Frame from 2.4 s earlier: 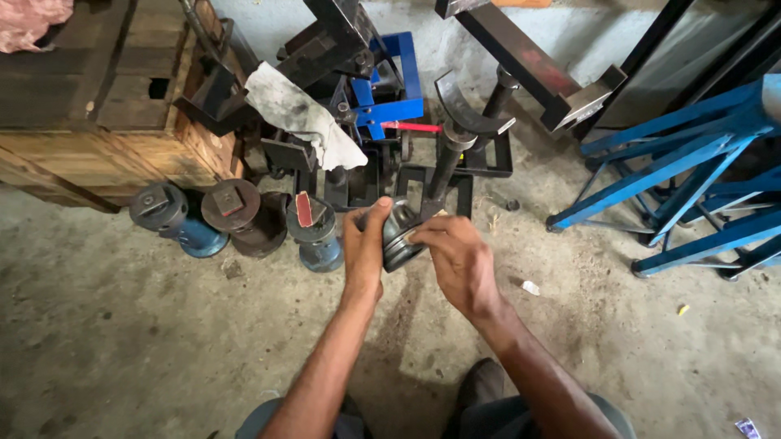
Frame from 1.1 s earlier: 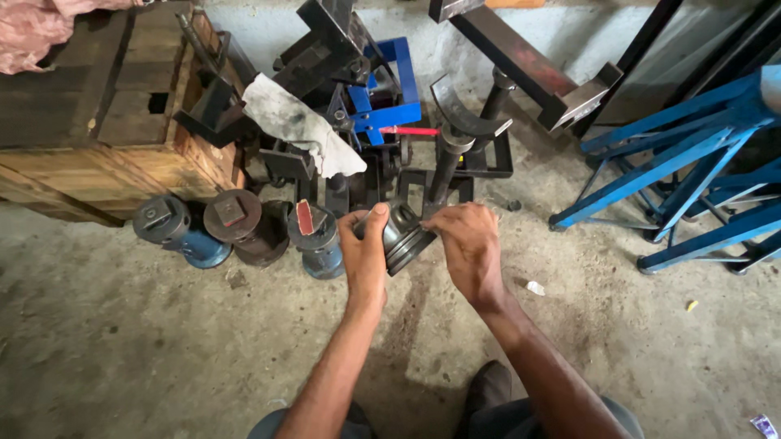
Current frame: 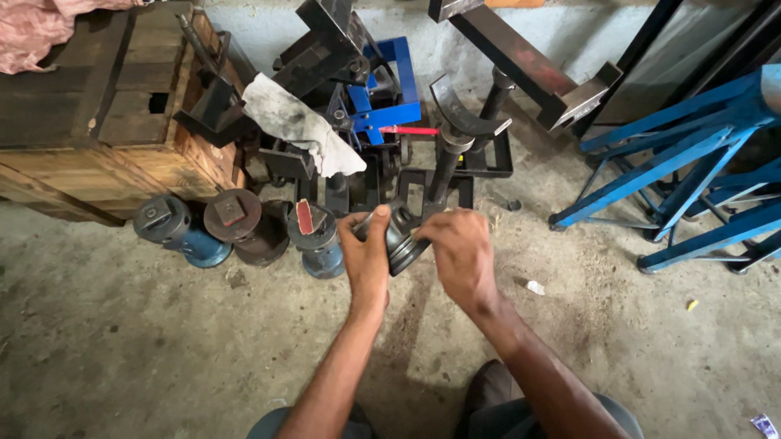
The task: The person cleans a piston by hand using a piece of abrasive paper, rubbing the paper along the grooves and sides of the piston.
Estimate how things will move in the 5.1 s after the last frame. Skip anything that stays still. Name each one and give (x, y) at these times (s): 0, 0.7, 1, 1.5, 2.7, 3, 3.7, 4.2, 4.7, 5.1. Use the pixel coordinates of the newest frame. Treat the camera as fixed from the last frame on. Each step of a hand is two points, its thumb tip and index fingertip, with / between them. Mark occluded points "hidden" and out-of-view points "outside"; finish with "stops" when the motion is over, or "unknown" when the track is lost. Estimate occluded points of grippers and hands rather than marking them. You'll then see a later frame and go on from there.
folded piece of abrasive paper: hidden (430, 221) (406, 244) (417, 235) (422, 230) (425, 227) (441, 220) (436, 221) (436, 227) (430, 232)
left hand: (379, 210)/(370, 216) (384, 211)/(369, 213) (381, 211)/(367, 214) (380, 210)/(373, 216) (383, 211)/(372, 217) (382, 209)/(371, 214) (382, 212)/(383, 207) (367, 210)/(369, 198) (356, 216)/(368, 198) (340, 213)/(367, 197)
right hand: (434, 234)/(418, 233) (443, 224)/(433, 221) (431, 252)/(416, 252) (426, 250)/(413, 254) (438, 232)/(427, 232) (430, 238)/(415, 242) (449, 223)/(442, 217) (446, 228)/(438, 217) (443, 232)/(433, 226) (436, 232)/(428, 224)

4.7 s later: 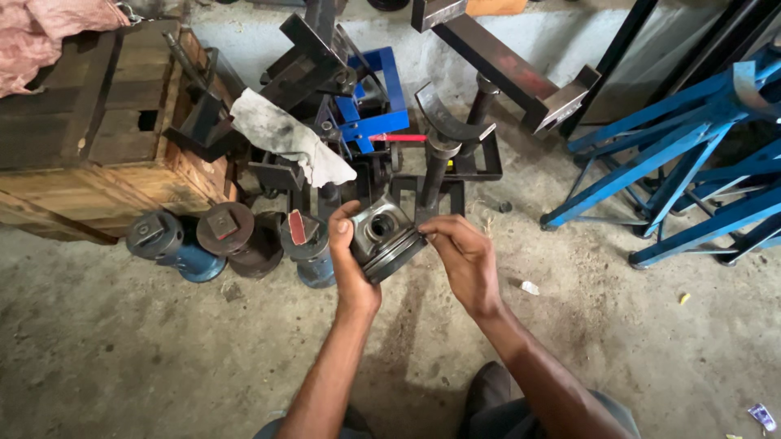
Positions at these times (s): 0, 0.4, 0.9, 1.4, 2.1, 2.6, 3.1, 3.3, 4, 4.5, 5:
folded piece of abrasive paper: (423, 232) (418, 237) (410, 232) (411, 234) (405, 245) (405, 244) (410, 238) (403, 245) (435, 217) (401, 235) (406, 236)
left hand: (344, 223)/(356, 205) (328, 220)/(355, 204) (331, 223)/(343, 205) (326, 224)/(350, 206) (329, 224)/(350, 209) (330, 224)/(351, 209) (328, 222)/(354, 211) (330, 222)/(356, 212) (323, 223)/(351, 212) (320, 220)/(342, 213) (324, 214)/(338, 212)
right hand: (431, 236)/(420, 230) (423, 236)/(415, 229) (421, 241)/(410, 231) (424, 241)/(414, 231) (418, 245)/(406, 244) (424, 242)/(407, 243) (422, 240)/(412, 237) (423, 248)/(408, 247) (447, 213)/(441, 206) (412, 250)/(401, 231) (414, 247)/(401, 232)

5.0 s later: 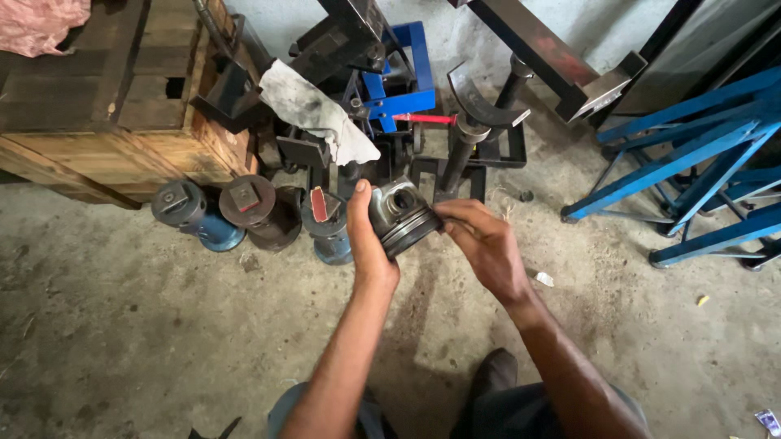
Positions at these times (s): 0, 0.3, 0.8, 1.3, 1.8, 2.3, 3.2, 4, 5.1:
folded piece of abrasive paper: (441, 216) (441, 217) (444, 219) (424, 223) (423, 224) (420, 228) (419, 227) (422, 233) (435, 221)
right hand: (448, 227)/(436, 211) (445, 234)/(435, 208) (445, 235)/(436, 205) (449, 230)/(433, 224) (449, 234)/(433, 226) (443, 233)/(429, 226) (449, 232)/(433, 230) (442, 230)/(425, 235) (444, 224)/(442, 217)

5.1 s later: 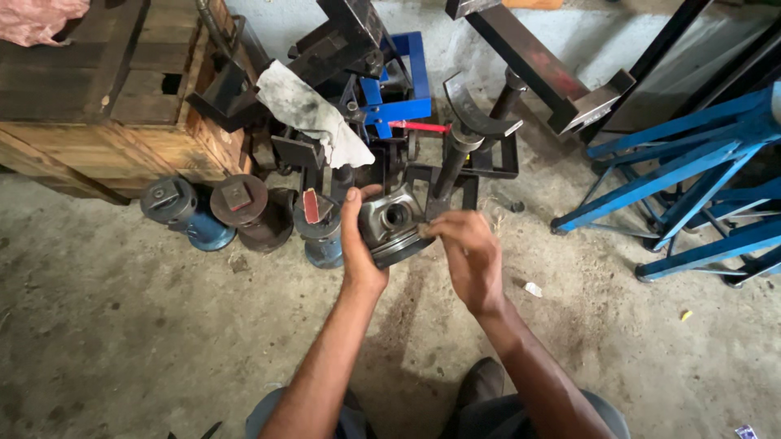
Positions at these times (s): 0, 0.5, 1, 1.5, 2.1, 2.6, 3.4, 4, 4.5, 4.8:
grey metal piston: (395, 226) (395, 225) (396, 229) (396, 227) (396, 225) (383, 220) (380, 220) (411, 214) (422, 212) (420, 214)
folded piece of abrasive paper: (426, 229) (416, 238) (419, 235) (404, 245) (424, 230) (465, 205) (434, 233) (460, 218) (468, 208) (470, 207)
left hand: (348, 195)/(375, 190) (355, 195)/(374, 187) (359, 196)/(372, 189) (366, 196)/(372, 193) (358, 193)/(373, 194) (325, 194)/(368, 180) (323, 199)/(360, 185) (360, 197)/(381, 186) (387, 198)/(381, 183) (412, 209)/(394, 185)
right hand: (434, 232)/(433, 226) (438, 237)/(419, 240) (440, 238)/(424, 237) (424, 243)/(411, 248) (439, 228)/(426, 230) (478, 207)/(479, 201) (448, 235)/(448, 229) (468, 226)/(467, 216) (473, 222)/(472, 212) (472, 218)/(469, 209)

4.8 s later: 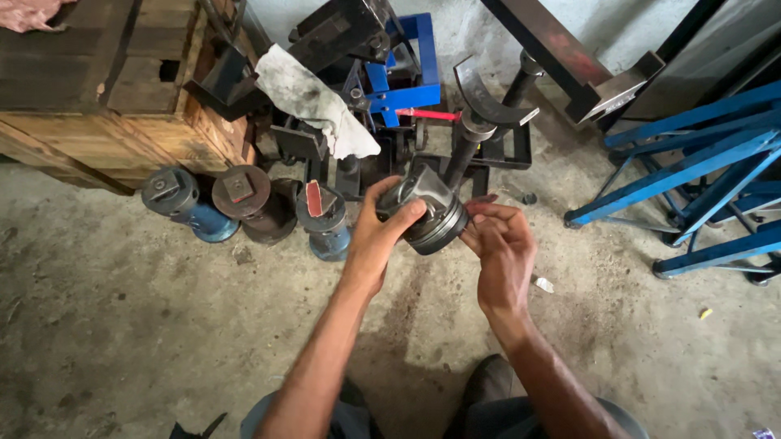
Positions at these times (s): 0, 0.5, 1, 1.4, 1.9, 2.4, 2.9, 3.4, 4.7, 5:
grey metal piston: (427, 211) (415, 205) (400, 197) (408, 207) (411, 215) (413, 226) (410, 227) (412, 222) (408, 218) (407, 218)
folded piece of abrasive paper: (480, 205) (484, 200) (476, 216) (456, 221) (464, 234) (434, 217) (432, 224) (435, 221) stops
left hand: (418, 206)/(400, 179) (376, 188)/(388, 176) (349, 188)/(379, 179) (363, 192)/(378, 175) (380, 194)/(375, 181) (387, 198)/(375, 188) (389, 198)/(367, 182) (388, 195)/(369, 184) (381, 195)/(362, 182) (378, 193)/(362, 182)
right hand: (482, 217)/(479, 207) (502, 209)/(502, 198) (496, 206)/(486, 197) (470, 225)/(471, 216) (453, 239)/(451, 210) (453, 226)/(441, 224) (454, 236)/(441, 230) (453, 225)/(443, 221) stops

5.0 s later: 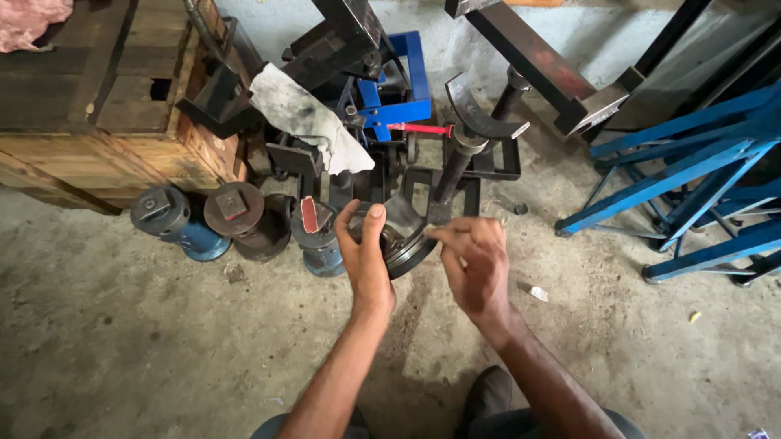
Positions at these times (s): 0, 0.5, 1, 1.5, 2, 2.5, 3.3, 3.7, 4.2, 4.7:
folded piece of abrasive paper: (431, 230) (423, 246) (432, 232) (425, 248) (426, 252) (429, 244) (414, 250) (427, 231) (410, 253) (417, 254)
right hand: (451, 243)/(435, 235) (442, 258)/(425, 252) (448, 243)/(434, 235) (444, 253)/(427, 251) (447, 264)/(431, 256) (445, 255)/(430, 246) (434, 268)/(420, 261) (442, 240)/(428, 234) (434, 270)/(420, 265) (432, 260)/(415, 257)

